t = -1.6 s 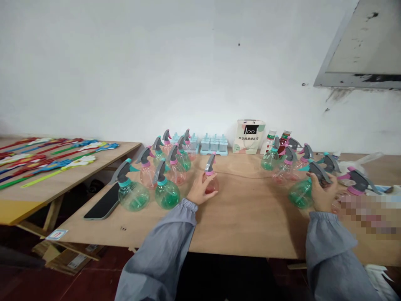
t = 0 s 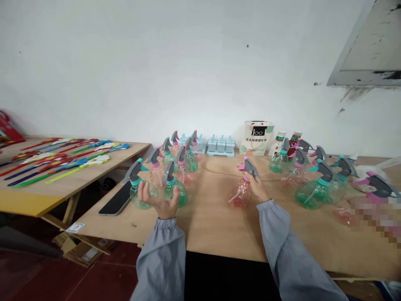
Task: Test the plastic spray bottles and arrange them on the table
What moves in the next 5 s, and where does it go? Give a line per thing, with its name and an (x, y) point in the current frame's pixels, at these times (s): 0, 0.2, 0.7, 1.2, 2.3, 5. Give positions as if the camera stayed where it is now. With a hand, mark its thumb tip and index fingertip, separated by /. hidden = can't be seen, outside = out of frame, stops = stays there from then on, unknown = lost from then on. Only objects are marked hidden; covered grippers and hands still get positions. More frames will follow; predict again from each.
pink spray bottle: (242, 190) (243, 196) (241, 204) (242, 208) (241, 209) (341, 215)
green spray bottle: (175, 189) (176, 188) (206, 178) (203, 178) (204, 179) (207, 181)
left hand: (177, 186)/(150, 181) (184, 186)/(168, 180) (211, 177)/(203, 167) (208, 179)/(199, 168) (209, 179)/(200, 168) (211, 181)/(203, 169)
right hand: (243, 172)/(241, 168) (246, 172)/(237, 170) (240, 179)/(228, 174) (238, 181)/(228, 179) (238, 181)/(230, 180) (349, 198)/(400, 204)

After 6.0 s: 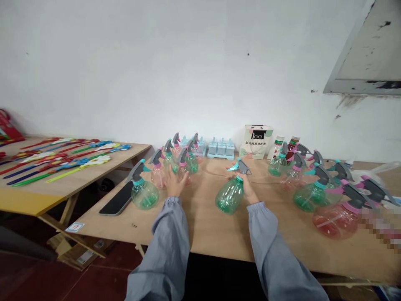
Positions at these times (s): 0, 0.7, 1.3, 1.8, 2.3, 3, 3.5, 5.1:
green spray bottle: (231, 191) (234, 208) (236, 208) (234, 207) (234, 208) (235, 207) (251, 183) hidden
pink spray bottle: (182, 171) (201, 175) (202, 174) (202, 175) (202, 174) (202, 174) (203, 176) (207, 177)
left hand: (187, 172)/(171, 163) (206, 183)/(197, 170) (206, 183)/(198, 170) (207, 183)/(198, 170) (207, 183)/(198, 170) (207, 183)/(198, 170) (207, 183)/(198, 170) (210, 186)/(202, 171)
right hand: (236, 173)/(230, 166) (231, 180)/(223, 181) (235, 178)/(226, 177) (234, 178)/(226, 177) (232, 180)/(223, 180) (235, 177)/(226, 175) (254, 168)/(252, 167) unknown

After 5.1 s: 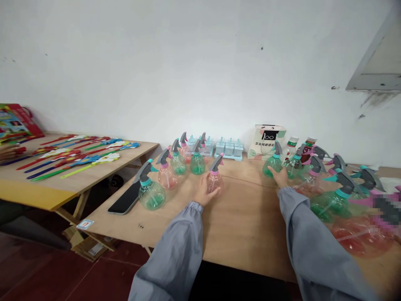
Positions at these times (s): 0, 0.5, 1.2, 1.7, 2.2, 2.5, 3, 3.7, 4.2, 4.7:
pink spray bottle: (214, 179) (226, 185) (251, 209) (253, 208) (253, 208) (250, 207) (248, 206) (244, 203) (272, 182) (284, 183)
green spray bottle: (197, 161) (197, 161) (199, 160) (211, 183) stops
left hand: (218, 188)/(210, 172) (234, 197)/(221, 184) (206, 162)/(196, 155) (217, 187)/(208, 173) unknown

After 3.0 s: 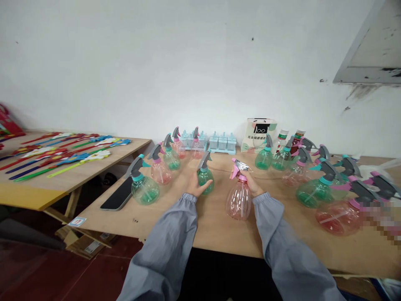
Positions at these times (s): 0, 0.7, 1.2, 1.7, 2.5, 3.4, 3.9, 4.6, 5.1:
pink spray bottle: (239, 196) (236, 195) (263, 174) (275, 174) (274, 168) stops
green spray bottle: (205, 176) (205, 177) (205, 177) (205, 177) (218, 180) (234, 188) (239, 198) (239, 202) (238, 202)
pink spray bottle: (196, 146) (196, 146) (196, 146) (196, 146) (196, 146) (199, 146) (196, 169) (198, 173) (198, 173)
left hand: (211, 180)/(202, 166) (211, 180)/(201, 165) (210, 180)/(202, 165) (211, 180)/(202, 165) (222, 186)/(214, 172) (205, 144)/(203, 139) (198, 167)/(202, 165) (205, 182)/(205, 172) (205, 182)/(205, 172)
right hand: (239, 169)/(232, 171) (237, 170)/(230, 167) (273, 156)/(273, 157) (276, 158)/(280, 155) (241, 176)/(250, 160) (231, 176)/(231, 166) (238, 176)/(229, 170) (237, 175)/(231, 176) (236, 176)/(230, 175)

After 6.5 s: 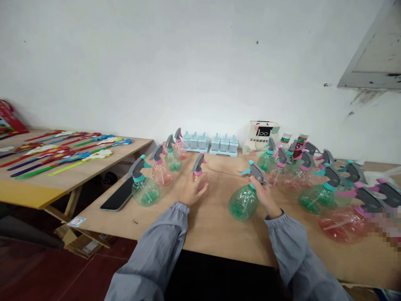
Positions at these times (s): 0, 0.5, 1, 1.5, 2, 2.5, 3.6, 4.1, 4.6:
green spray bottle: (245, 199) (293, 194) (292, 190) stops
pink spray bottle: (199, 176) (199, 177) (200, 177) (225, 188) (235, 193) (243, 207) stops
green spray bottle: (145, 188) (145, 188) (145, 188) (145, 188) (145, 188) (163, 186) (195, 178) stops
left hand: (206, 184)/(206, 174) (206, 184)/(206, 174) (206, 184)/(207, 174) (229, 200)/(233, 188) (170, 189)/(157, 183) (167, 175)/(157, 172) (199, 172)/(195, 168) stops
right hand: (248, 176)/(245, 173) (299, 176)/(303, 173) (296, 176)/(319, 168) (227, 190)/(236, 171) (236, 175)/(231, 170) (239, 176)/(229, 176) (240, 175)/(232, 176) (244, 174)/(237, 179) (243, 174)/(236, 179)

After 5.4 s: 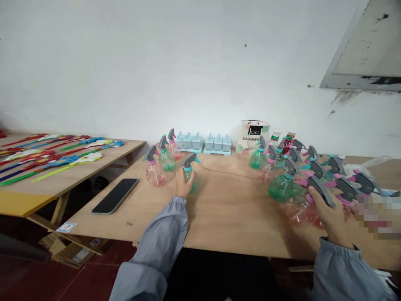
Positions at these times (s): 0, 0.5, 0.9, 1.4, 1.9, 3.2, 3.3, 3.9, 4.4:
green spray bottle: (190, 178) (190, 177) (196, 179) (214, 185) (226, 192) (231, 194) (230, 192) (228, 178) (229, 181)
pink spray bottle: (155, 171) (155, 171) (155, 171) (155, 171) (153, 169) (198, 173) stops
left hand: (193, 171)/(188, 167) (193, 171)/(189, 167) (195, 175)/(195, 168) (219, 194)/(212, 175) (167, 167)/(143, 165) (205, 181)/(194, 166) stops
right hand: (309, 189)/(309, 187) (309, 188)/(322, 179) unknown

